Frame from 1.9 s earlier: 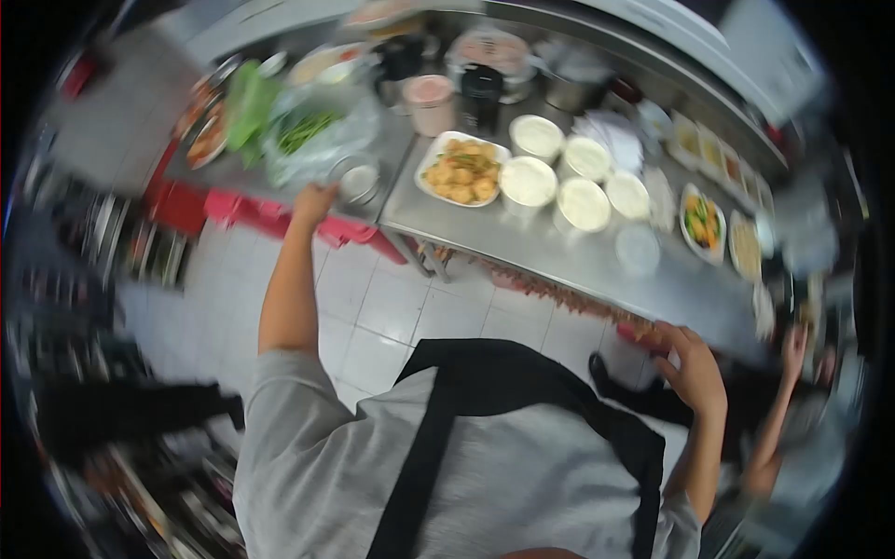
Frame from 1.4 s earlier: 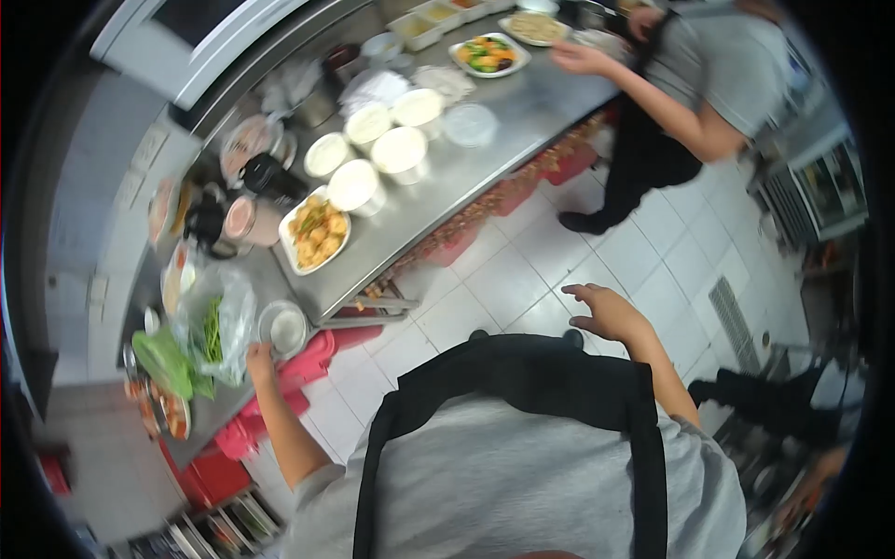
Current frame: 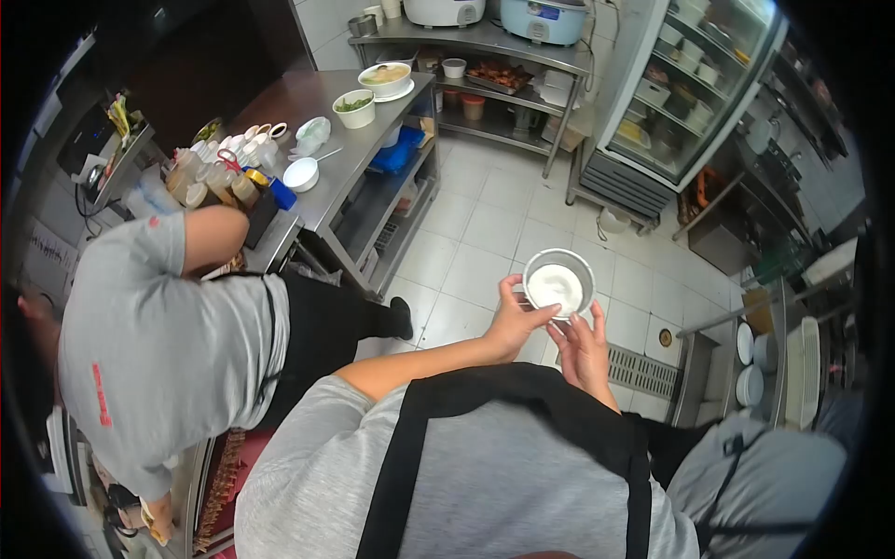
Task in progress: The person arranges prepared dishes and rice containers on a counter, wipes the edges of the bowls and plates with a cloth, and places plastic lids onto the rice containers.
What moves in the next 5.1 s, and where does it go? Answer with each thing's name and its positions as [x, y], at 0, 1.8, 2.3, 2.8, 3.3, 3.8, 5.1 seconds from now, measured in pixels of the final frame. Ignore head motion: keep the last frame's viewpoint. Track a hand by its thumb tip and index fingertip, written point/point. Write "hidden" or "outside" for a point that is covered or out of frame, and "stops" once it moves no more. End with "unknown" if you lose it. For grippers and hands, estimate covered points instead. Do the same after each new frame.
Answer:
small metal cup with white contents: [558, 284] [361, 32] [379, 14] hidden hidden hidden hidden
white paper bowl of green vegetables: [354, 108] [351, 111] [410, 104] [579, 113] [579, 231] [566, 512] outside
left hand: [556, 307]/[526, 279] [362, 110]/[365, 118] [431, 113]/[435, 115] [593, 175]/[596, 174] [594, 263]/[596, 266] [591, 493]/[566, 507] outside
right hand: [576, 317]/[588, 300] [363, 21]/[367, 22] outside [481, 85]/[476, 96] [541, 278]/[547, 300] [527, 543]/[534, 544] [137, 473]/[133, 468]

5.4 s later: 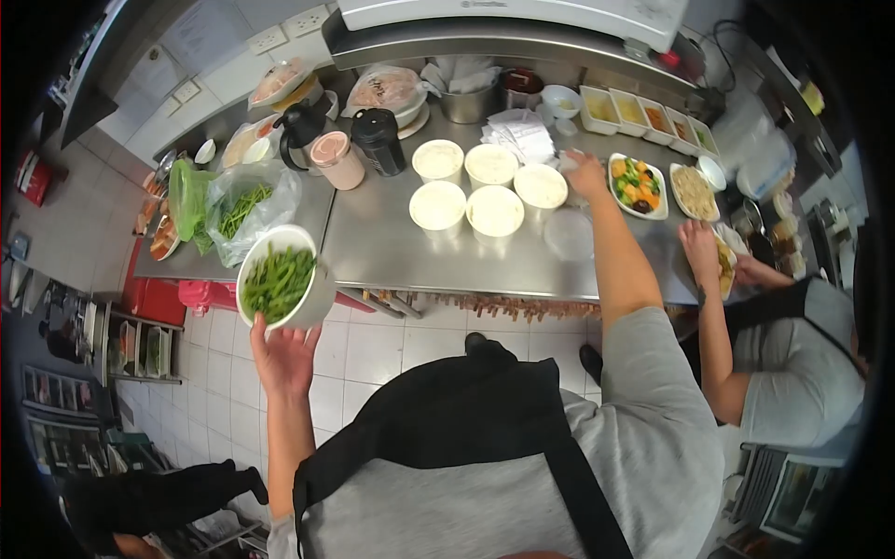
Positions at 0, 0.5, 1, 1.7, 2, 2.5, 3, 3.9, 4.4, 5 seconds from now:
white paper bowl of green vegetables: [282, 279] [307, 178] [307, 206] [306, 207] [302, 198] [306, 189] [306, 188] [305, 205] [324, 188] [331, 223]
white wiping cloth: [571, 166] [424, 175] [318, 222] [292, 223] [305, 215] [303, 212] [298, 223] [314, 218] [343, 192] [340, 251]
left hand: [254, 317]/[286, 300] [266, 201]/[305, 197] [286, 227]/[289, 224] [270, 217]/[303, 222] [277, 211]/[306, 212] [291, 206]/[312, 206] [289, 204]/[312, 201] [274, 213]/[305, 215] [308, 226]/[283, 179] [296, 236]/[300, 205]
right hand: [567, 174]/[569, 154] [438, 177]/[447, 145] [326, 218]/[335, 193] [313, 219]/[316, 198] [316, 220]/[319, 209] [316, 218]/[320, 203] [316, 226]/[316, 215] [329, 215]/[338, 204] [356, 178]/[362, 166] [366, 232]/[369, 220]

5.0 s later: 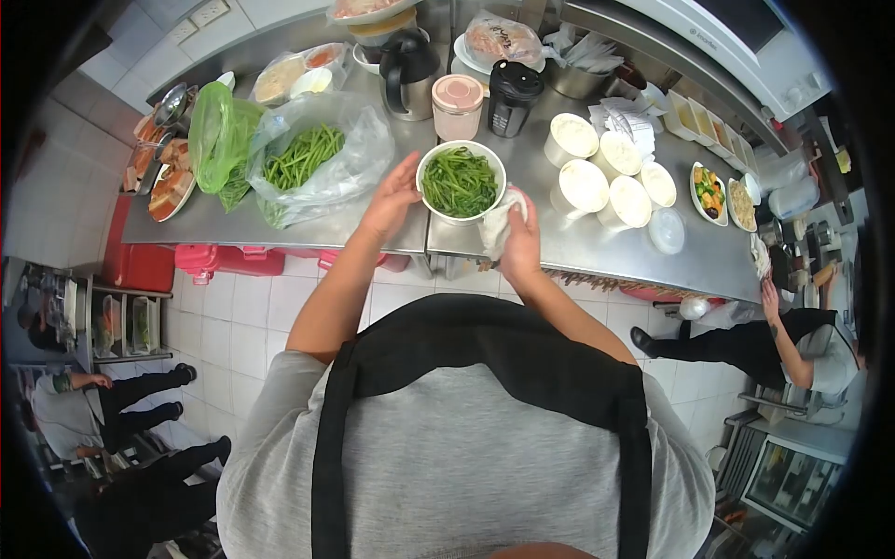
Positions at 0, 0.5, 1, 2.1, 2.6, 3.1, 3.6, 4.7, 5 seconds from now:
white paper bowl of green vegetables: [460, 182] [453, 192] [465, 179] [469, 152] stops
white wiping cloth: [501, 222] [501, 181] [508, 184] [498, 215] [692, 138] [662, 142] stops
clear plastic lid: [666, 231] [666, 231] [666, 231] [666, 231] [666, 231] [666, 231] [680, 253] [670, 221] [661, 221]
left hand: [424, 194]/[420, 154] [431, 171]/[437, 148] [430, 159]/[421, 147] [488, 223]/[481, 192] [558, 259]/[558, 238] [671, 222]/[690, 185] [681, 258]/[700, 231] [656, 211]/[652, 210] [646, 214]/[641, 213]
right hand: [521, 202]/[516, 188] [489, 160]/[475, 149] [511, 171]/[509, 158] [543, 198]/[526, 180] [711, 134]/[707, 122] [679, 220]/[680, 213] [691, 241]/[689, 235] [691, 216]/[694, 205] [681, 216]/[686, 206]

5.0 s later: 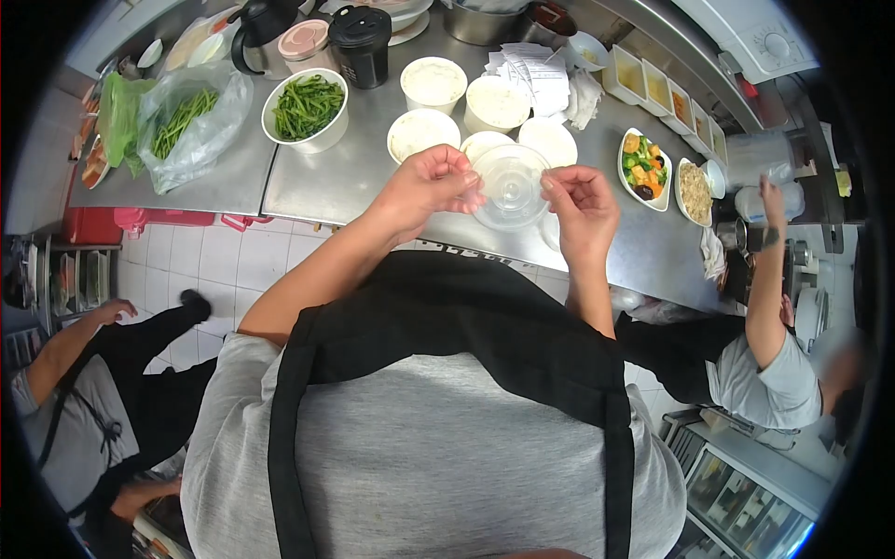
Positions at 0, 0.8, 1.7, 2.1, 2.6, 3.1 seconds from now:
clear plastic lid: [509, 187] [500, 171] [396, 148] [398, 147] [375, 120] [375, 120]
paper container of rice: [421, 136] [408, 146] [397, 154] [399, 155] [374, 125] [374, 125]
left hand: [474, 176]/[469, 174] [419, 178]/[366, 107] [411, 179]/[391, 111] [405, 178]/[395, 115] [413, 149]/[406, 105] [451, 158]/[440, 158]
right hand: [546, 182]/[559, 169] [532, 167]/[539, 148] [414, 115]/[407, 125] [407, 112]/[407, 126] [509, 166]/[528, 147] [543, 227]/[559, 217]

